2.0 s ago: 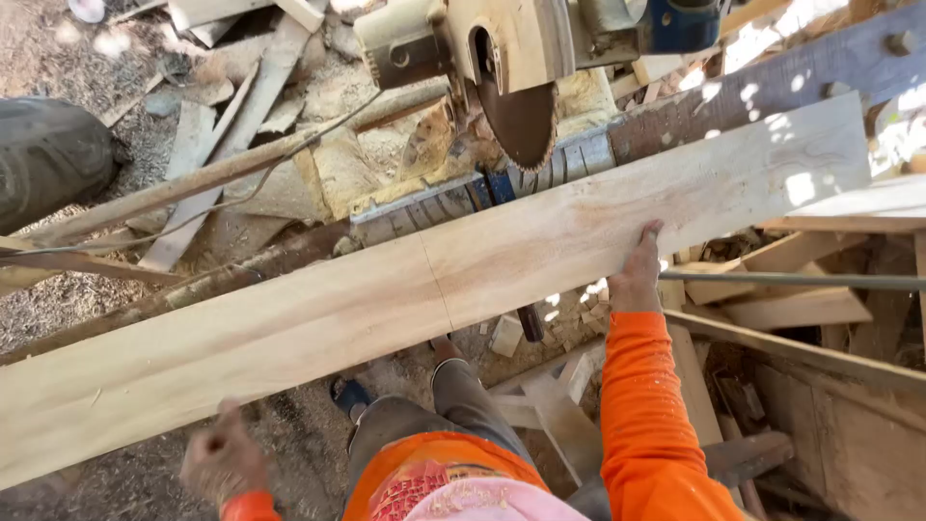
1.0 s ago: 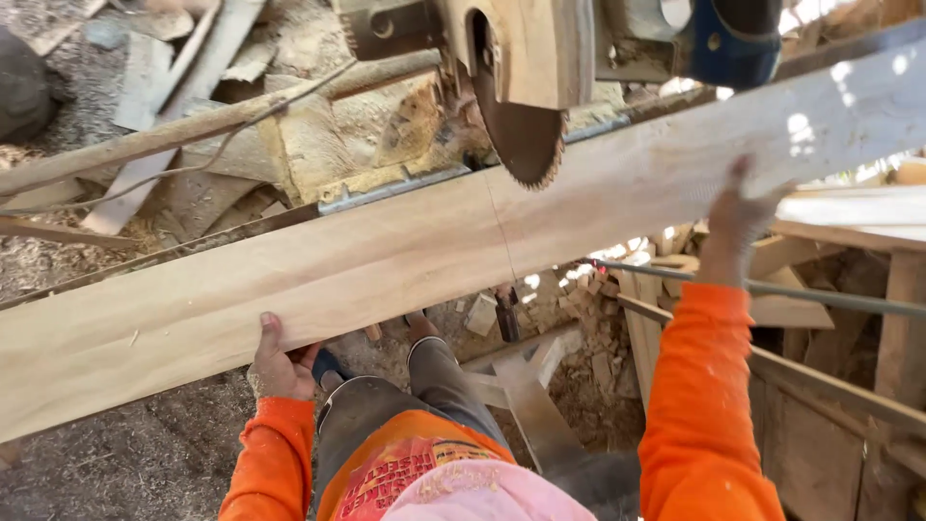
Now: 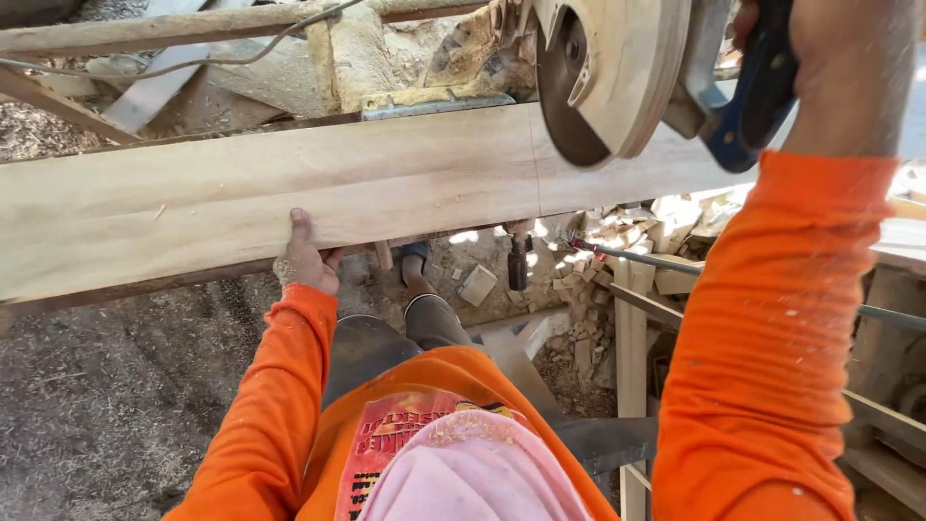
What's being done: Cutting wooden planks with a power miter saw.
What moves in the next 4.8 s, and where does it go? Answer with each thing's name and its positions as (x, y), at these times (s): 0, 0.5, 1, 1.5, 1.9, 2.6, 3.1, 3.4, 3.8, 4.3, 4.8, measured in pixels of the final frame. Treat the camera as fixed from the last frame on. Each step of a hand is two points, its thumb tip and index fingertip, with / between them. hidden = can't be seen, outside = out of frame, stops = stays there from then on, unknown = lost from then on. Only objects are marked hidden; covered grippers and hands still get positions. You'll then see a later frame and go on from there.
long pale wooden plank: (456, 169) (460, 174) (459, 172) (444, 169) (387, 174) (440, 155) (443, 164) (453, 160) stops
miter saw head with blue handle: (629, 44) (624, 107) (621, 115) (610, 105) (603, 90) (610, 103) (606, 116) (607, 118) (623, 92) (605, 113) (605, 113)
left hand: (294, 212)/(309, 216) (297, 215)/(307, 219) (295, 213)/(311, 220) (350, 245)/(346, 250) (349, 193)/(360, 147) (364, 208)/(367, 138) (359, 215)/(372, 139) (357, 217)/(371, 139) (366, 228)/(364, 146) (381, 229)/(361, 138) (376, 224)/(361, 138)

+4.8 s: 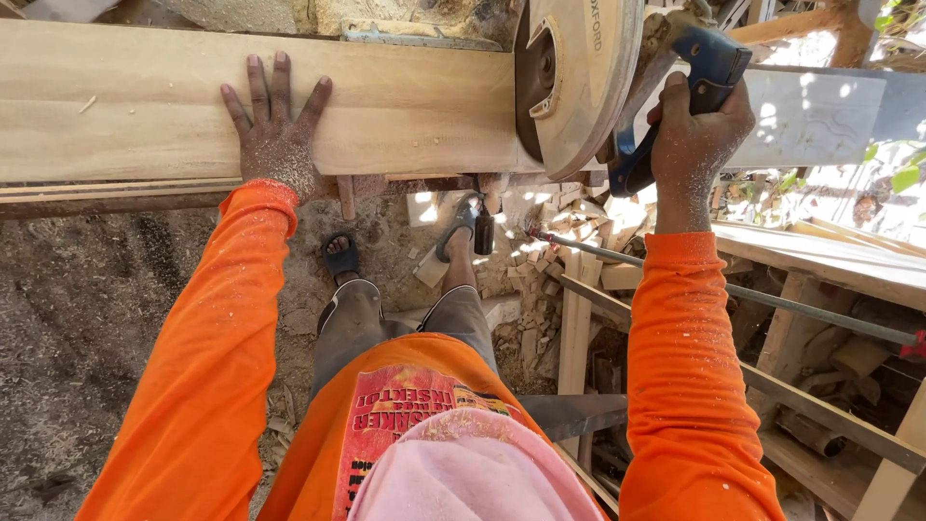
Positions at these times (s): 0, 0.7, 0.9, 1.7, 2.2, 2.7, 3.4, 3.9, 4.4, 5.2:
miter saw head with blue handle: (598, 75) (618, 58) (613, 65) (597, 83) (612, 69) (601, 77) (632, 49) (616, 60) (597, 77) (618, 61)
left hand: (335, 181)/(325, 82) (323, 178)/(328, 80) (325, 181)/(327, 81) (326, 176)/(329, 80) (319, 170)/(331, 82) (325, 165)/(330, 78) (314, 160)/(333, 76) (317, 151)/(330, 82) stops
right hand: (675, 73)/(686, 75) outside/(720, 21) (701, 23)/(706, 34) (674, 78)/(685, 76) (703, 39)/(707, 50) (675, 77)/(679, 82) outside/(734, 2) (706, 32)/(707, 50) (674, 88)/(682, 88) (705, 38)/(708, 55)

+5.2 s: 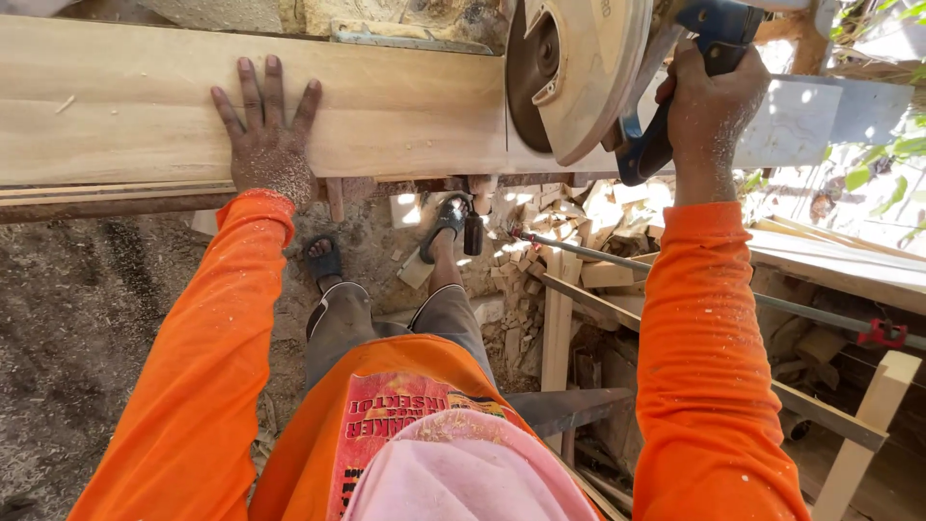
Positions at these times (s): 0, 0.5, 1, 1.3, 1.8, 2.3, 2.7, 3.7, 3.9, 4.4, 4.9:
miter saw head with blue handle: (600, 65) (589, 75) (585, 79) (591, 78) (601, 65) (588, 76) (579, 79) (580, 79) (581, 82) (599, 71) (621, 52)
left hand: (299, 151)/(317, 78) (297, 141)/(313, 83) (303, 146)/(314, 79) (285, 131)/(318, 72) (298, 140)/(317, 76) (302, 146)/(313, 79) (307, 151)/(315, 74) (306, 152)/(318, 73) (303, 155)/(317, 75) (303, 155)/(317, 77) (313, 157)/(311, 81)
right hand: (684, 44)/(687, 59) (662, 80)/(670, 83) (655, 90)/(662, 92) (665, 79)/(668, 83) (681, 53)/(687, 63) (656, 90)/(662, 92) (653, 88)/(660, 90) (651, 94)/(657, 97) (650, 97)/(657, 99) (676, 61)/(678, 72) outside/(702, 24)

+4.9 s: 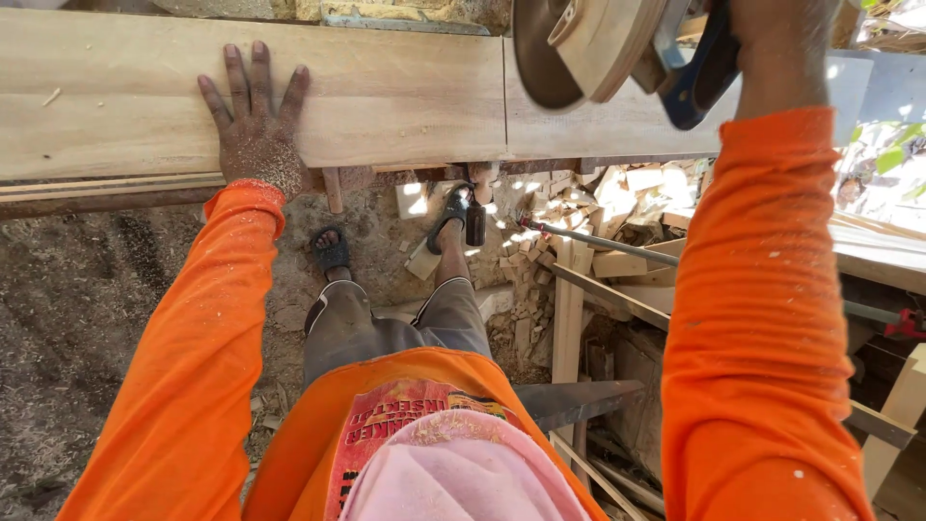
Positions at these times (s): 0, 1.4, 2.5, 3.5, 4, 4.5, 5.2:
miter saw head with blue handle: (619, 36) (578, 71) (607, 44) (575, 74) (608, 48) (581, 68) (575, 76)
right hand: outside/(705, 4) (650, 84)/(658, 88) outside/(708, 6) (648, 87)/(657, 85) outside/(720, 2) (650, 80)/(659, 84) (645, 88)/(653, 92)

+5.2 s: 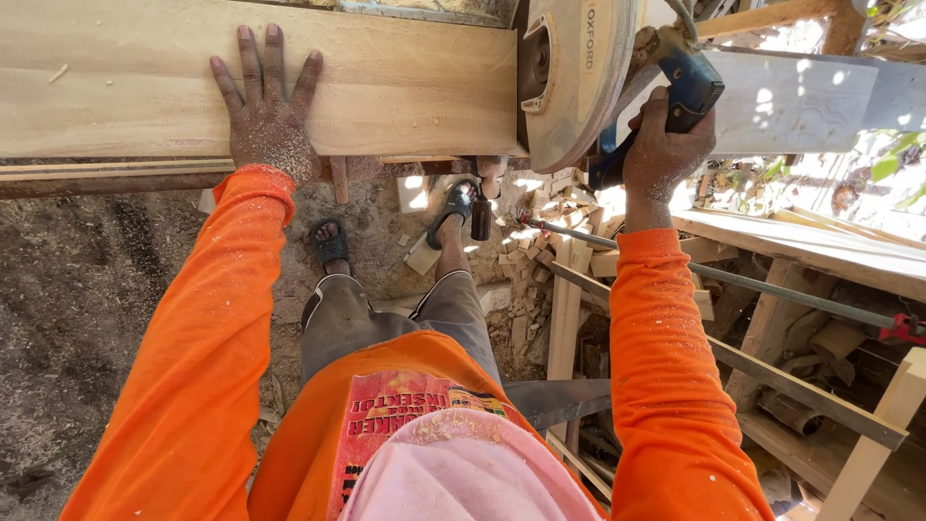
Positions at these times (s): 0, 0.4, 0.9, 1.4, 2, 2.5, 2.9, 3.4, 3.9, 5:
miter saw head with blue handle: (590, 72) (589, 73) (630, 37) (625, 43) (590, 71) (588, 71) (604, 64) (596, 56) (582, 70) (621, 43)
right hand: (661, 87)/(669, 91) (661, 87)/(668, 90) outside outside/(725, 5) (660, 88)/(666, 89) (658, 90)/(664, 93) (688, 45)/(693, 59) (674, 62)/(682, 71) (653, 92)/(659, 95) outside/(732, 4)

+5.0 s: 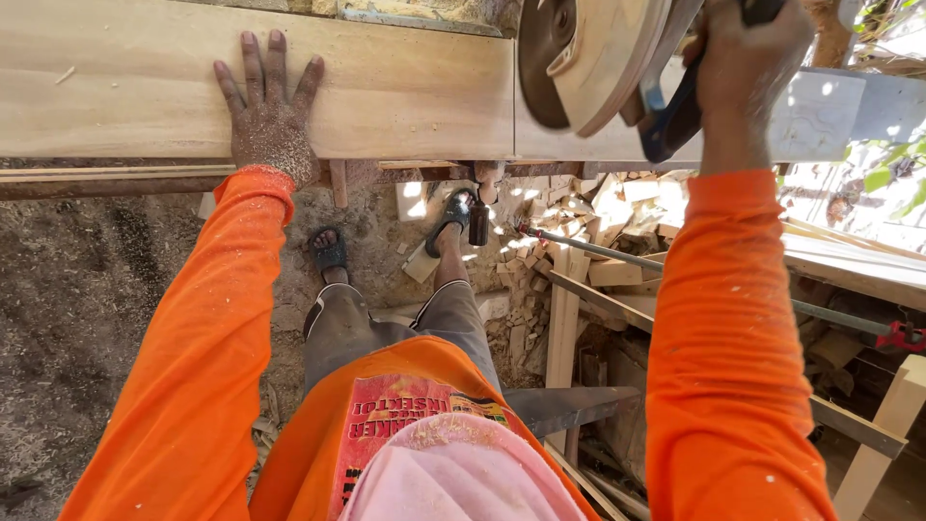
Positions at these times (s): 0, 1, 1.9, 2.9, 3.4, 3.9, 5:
miter saw head with blue handle: (615, 51) (580, 78) (579, 82) (575, 80) (575, 82) (611, 55) (571, 71)
left hand: (304, 144)/(319, 56) (310, 147)/(318, 56) (358, 138)/(397, 81) (365, 128)/(395, 78) (369, 123)/(394, 79) (370, 136)/(393, 76) (384, 122)/(405, 122)
right hand: outside/(723, 13) (646, 102)/(653, 107) (649, 102)/(657, 101) (643, 105)/(648, 110) (642, 103)/(648, 108) (710, 9)/(710, 26) (642, 105)/(650, 106)

